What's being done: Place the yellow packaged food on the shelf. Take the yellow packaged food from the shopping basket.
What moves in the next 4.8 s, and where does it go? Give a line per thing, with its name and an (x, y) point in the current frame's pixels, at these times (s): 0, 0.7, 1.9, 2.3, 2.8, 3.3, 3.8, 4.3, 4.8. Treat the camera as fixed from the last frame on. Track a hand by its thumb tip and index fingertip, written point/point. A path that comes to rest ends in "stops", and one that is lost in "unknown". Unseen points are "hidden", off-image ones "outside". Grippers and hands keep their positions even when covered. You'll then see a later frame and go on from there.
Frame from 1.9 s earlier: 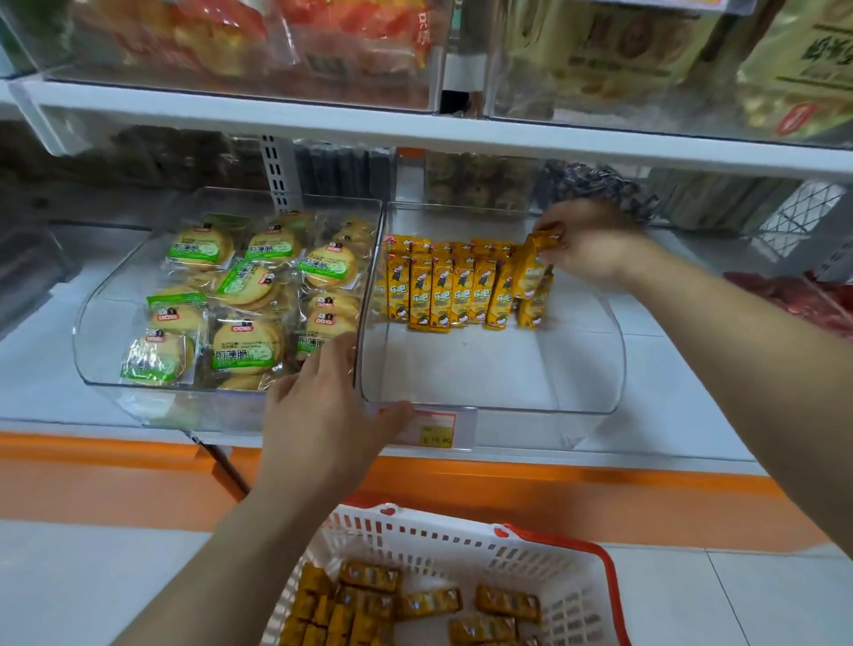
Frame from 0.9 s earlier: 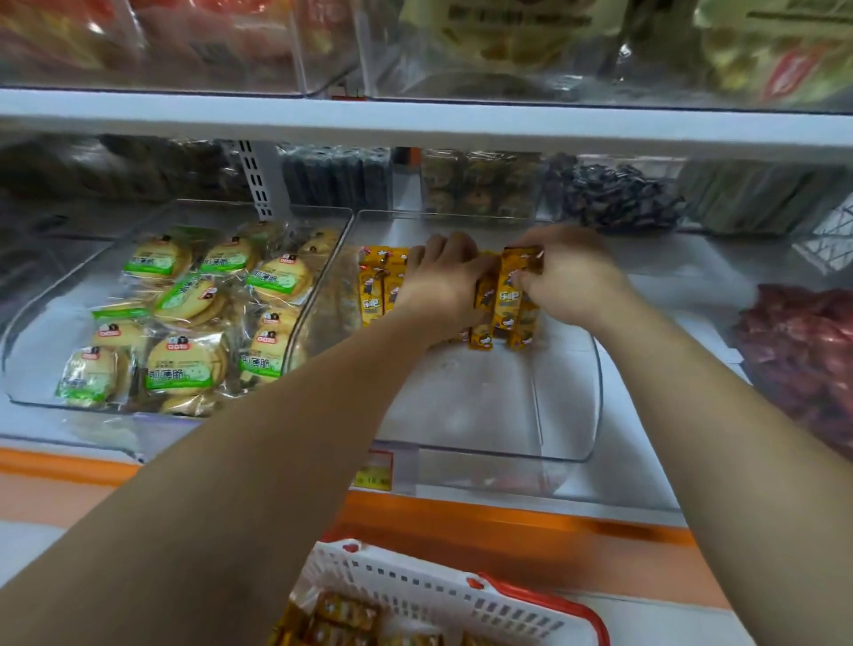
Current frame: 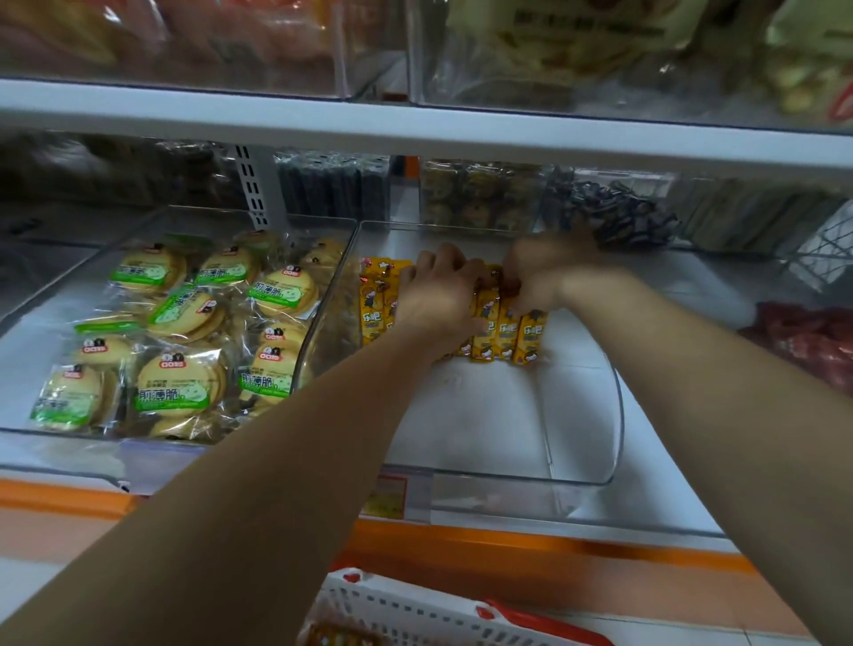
yellow snack packet: outside outside outside outside outside outside outside (444, 634) (409, 590)
yellow snack packet: hidden hidden hidden hidden hidden outside outside outside (320, 591)
yellow snack packet: hidden hidden outside outside outside outside outside outside (262, 595)
yellow snack packet: hidden hidden hidden hidden outside outside outside (264, 614) (182, 549)
left hand: (483, 322)/(482, 275) outside outside/(353, 641) outside/(361, 641) outside/(367, 636) outside/(339, 635) outside outside/(350, 611) (293, 615)/(311, 553)
right hand: (514, 309)/(528, 294) outside outside outside outside outside outside outside/(393, 617) (388, 570)/(367, 565)

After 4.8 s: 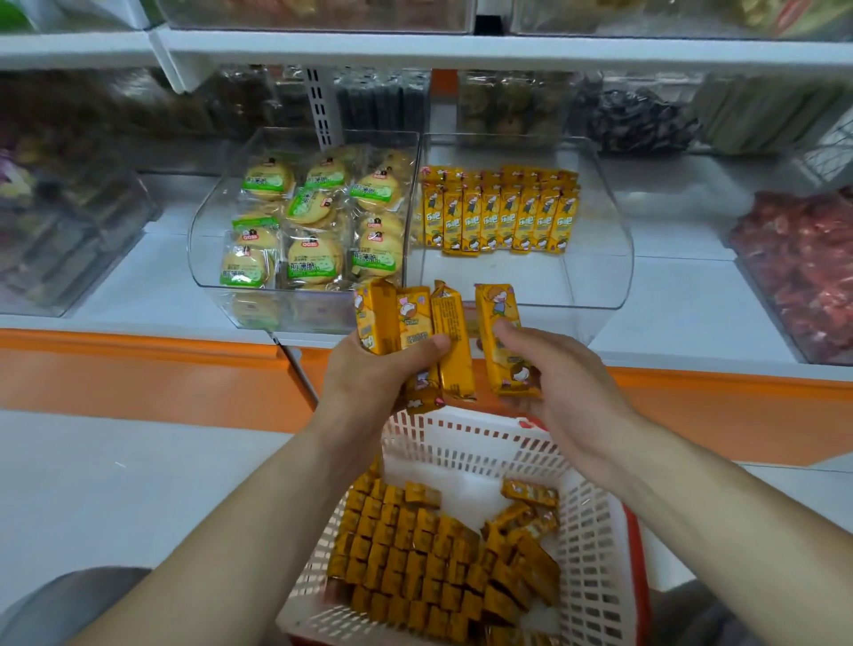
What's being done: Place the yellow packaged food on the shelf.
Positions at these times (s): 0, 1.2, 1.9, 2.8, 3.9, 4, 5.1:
yellow snack packet: (504, 338) (432, 222) stops
yellow snack packet: (453, 342) (388, 287) (479, 301) (475, 311) (451, 228) stops
yellow snack packet: (418, 349) (357, 292) (421, 306) (392, 295) (407, 304) (419, 308) (466, 305)
yellow snack packet: (377, 320) (312, 268) (378, 282) (347, 275) (361, 282) (375, 285) (394, 295)
left hand: (447, 343)/(442, 330) (380, 282)/(368, 278) (448, 301)/(443, 291) (417, 285)/(403, 287) (410, 305)/(406, 299) (420, 308)/(419, 305) (431, 305)/(430, 307)
right hand: (493, 325)/(474, 336) (442, 208)/(452, 188) (460, 316)/(459, 263) (446, 272)/(440, 270) (456, 227)/(459, 212) (454, 263)/(444, 241) (453, 330)/(452, 248)

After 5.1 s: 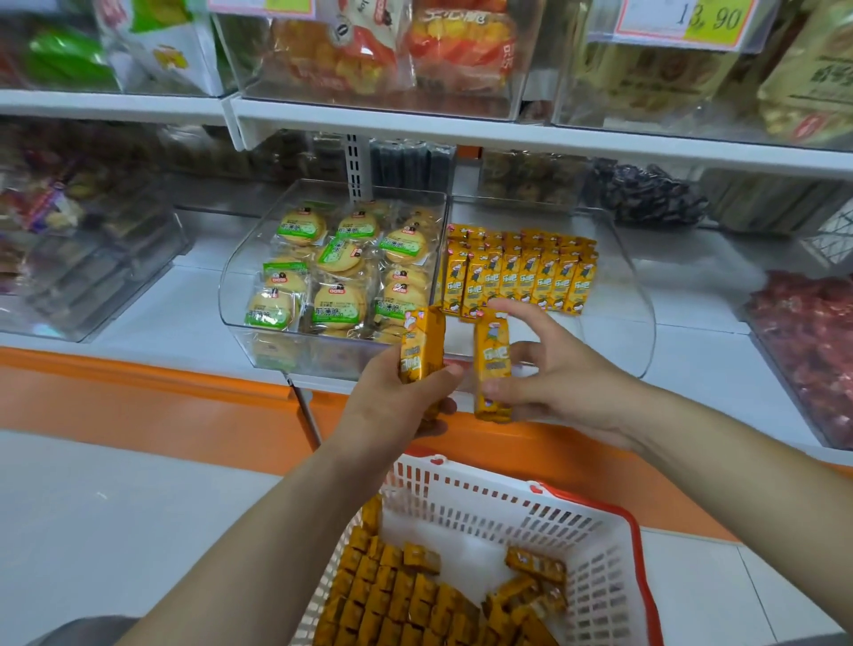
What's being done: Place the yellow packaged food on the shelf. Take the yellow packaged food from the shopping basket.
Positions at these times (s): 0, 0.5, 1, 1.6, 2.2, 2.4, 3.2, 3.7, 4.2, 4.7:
yellow snack packet: (493, 366) (505, 277) (492, 288) stops
yellow snack packet: (421, 350) (416, 350) (422, 350) (477, 372) (470, 378) (509, 317) (512, 287) stops
left hand: (457, 363)/(455, 364) (430, 362)/(432, 343) (433, 362)/(435, 338) (478, 382)/(465, 350) (479, 373)/(469, 346) (455, 346)/(436, 314) (447, 364)/(416, 332) (446, 509)/(437, 490) (409, 549)/(383, 507) (416, 568)/(411, 549)
right hand: (479, 391)/(480, 308) (502, 278)/(510, 250) (495, 279)/(517, 251) (492, 356)/(489, 347) (481, 350)/(477, 318) (517, 298)/(523, 272) (516, 281)/(529, 263) (496, 515)/(491, 501) (444, 591)/(451, 557) (416, 594)/(429, 573)

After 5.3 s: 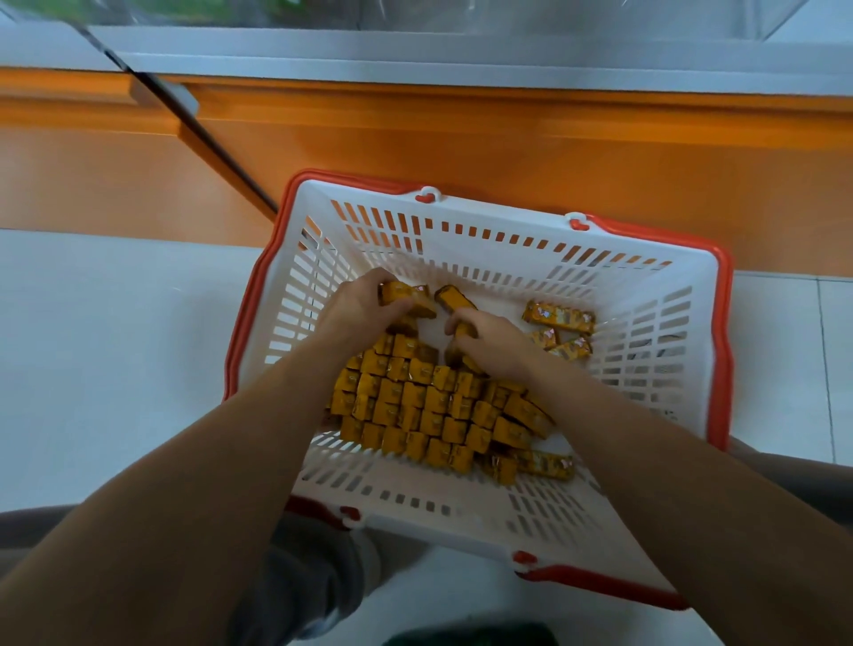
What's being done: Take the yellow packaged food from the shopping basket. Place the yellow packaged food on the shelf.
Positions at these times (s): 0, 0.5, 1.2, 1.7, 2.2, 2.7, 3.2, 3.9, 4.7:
yellow snack packet: (469, 357) (488, 354) (500, 311) (771, 343) (540, 99) (519, 32) hidden outside outside
yellow snack packet: (462, 333) (477, 336) (463, 298) (579, 264) (430, 65) (380, 18) outside outside hidden
yellow snack packet: (407, 296) (413, 308) (401, 277) (452, 133) (357, 25) (376, 203) hidden hidden hidden
yellow snack packet: (404, 321) (403, 327) (368, 306) (324, 204) (280, 172) (295, 162) (220, 121) (203, 84) outside
left hand: (412, 298)/(396, 285) (406, 312)/(394, 293) (384, 275)/(380, 271) outside outside outside unknown
right hand: (457, 334)/(445, 334) (471, 349)/(475, 323) (447, 287)/(459, 237) (473, 77)/(505, 87) outside outside unknown

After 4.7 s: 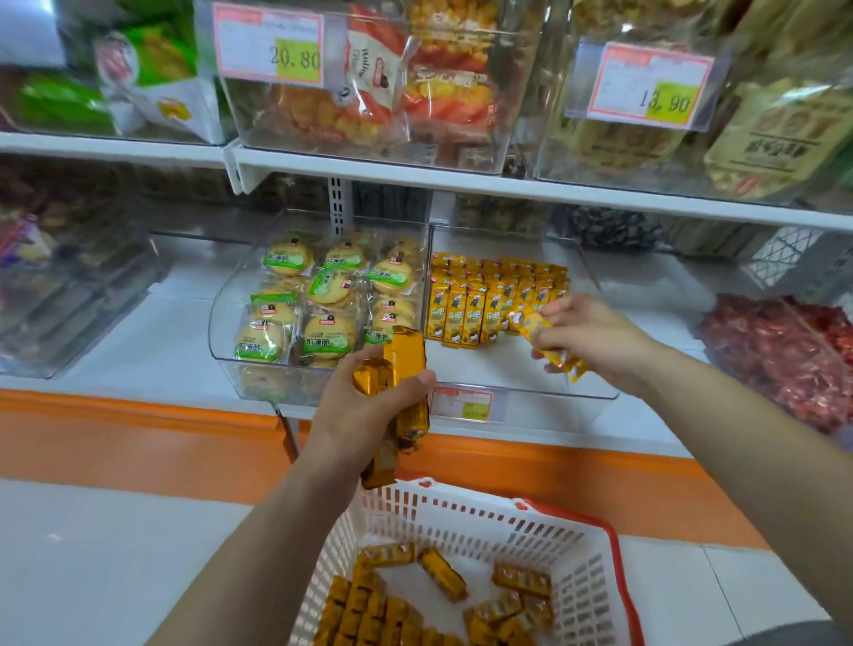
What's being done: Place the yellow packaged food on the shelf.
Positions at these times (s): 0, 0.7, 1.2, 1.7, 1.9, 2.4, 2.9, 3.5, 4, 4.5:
yellow snack packet: (546, 341) (512, 309) stops
yellow snack packet: (409, 384) (417, 378) (436, 388) (508, 397) (516, 388) (489, 423) (537, 340) (528, 315) stops
yellow snack packet: hidden hidden hidden (454, 418) (458, 417) (425, 386) (438, 393) (454, 392) (493, 405) (526, 403)
yellow snack packet: (376, 420) (384, 411) (399, 421) (425, 448) (428, 450) (407, 422) (407, 426) (426, 421) (453, 434) (453, 446)
left hand: (434, 377)/(394, 345) (442, 373)/(397, 341) (462, 383)/(419, 349) (485, 412)/(454, 376) (481, 413)/(457, 375) (452, 380)/(421, 350) (453, 385)/(430, 355) (469, 382)/(442, 351) (508, 408)/(485, 368) (505, 416)/(487, 384)
right hand: (534, 347)/(538, 319) (522, 304)/(522, 282) (486, 334)/(488, 323) (517, 362)/(502, 348) (529, 364)/(511, 343) (480, 430)/(480, 387) (542, 339)/(545, 311) (526, 302)/(524, 279) (490, 354)/(488, 349) (545, 393)/(546, 374)

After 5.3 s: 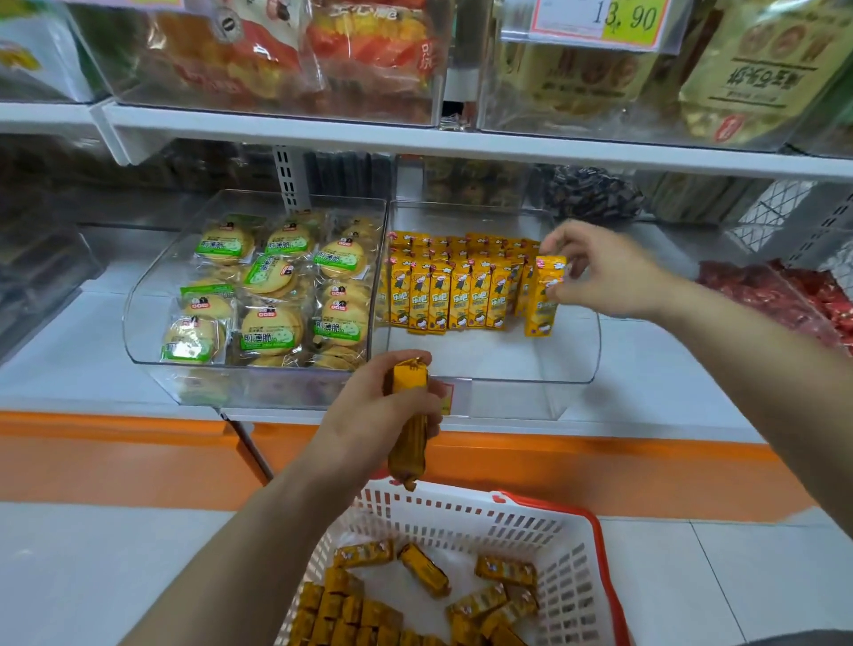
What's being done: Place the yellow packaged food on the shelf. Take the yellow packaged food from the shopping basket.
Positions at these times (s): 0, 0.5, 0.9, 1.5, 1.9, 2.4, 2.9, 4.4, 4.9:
yellow snack packet: (544, 296) (527, 299) (535, 294) (535, 294) (535, 294) (535, 294) (535, 294) hidden hidden
yellow snack packet: (409, 421) (421, 388) (443, 406) (487, 398) (509, 387) (578, 265) (541, 266) hidden hidden
yellow snack packet: (424, 569) (424, 569) (424, 569) (424, 569) (424, 569) (424, 569) hidden (420, 562) (406, 578)
left hand: (433, 401)/(430, 357) (437, 358)/(425, 338) (473, 384)/(456, 348) (486, 407)/(458, 373) (514, 356)/(489, 327) (526, 285)/(517, 256) (512, 299)/(504, 263) (374, 576)/(359, 535) (370, 572)/(359, 552)
right hand: (547, 297)/(546, 262) (537, 281)/(543, 271) (481, 341)/(472, 338) (527, 401)/(512, 376) (519, 355)/(513, 342) (579, 254)/(593, 237) (541, 261)/(538, 244) (418, 569)/(422, 552) (403, 590)/(406, 586)

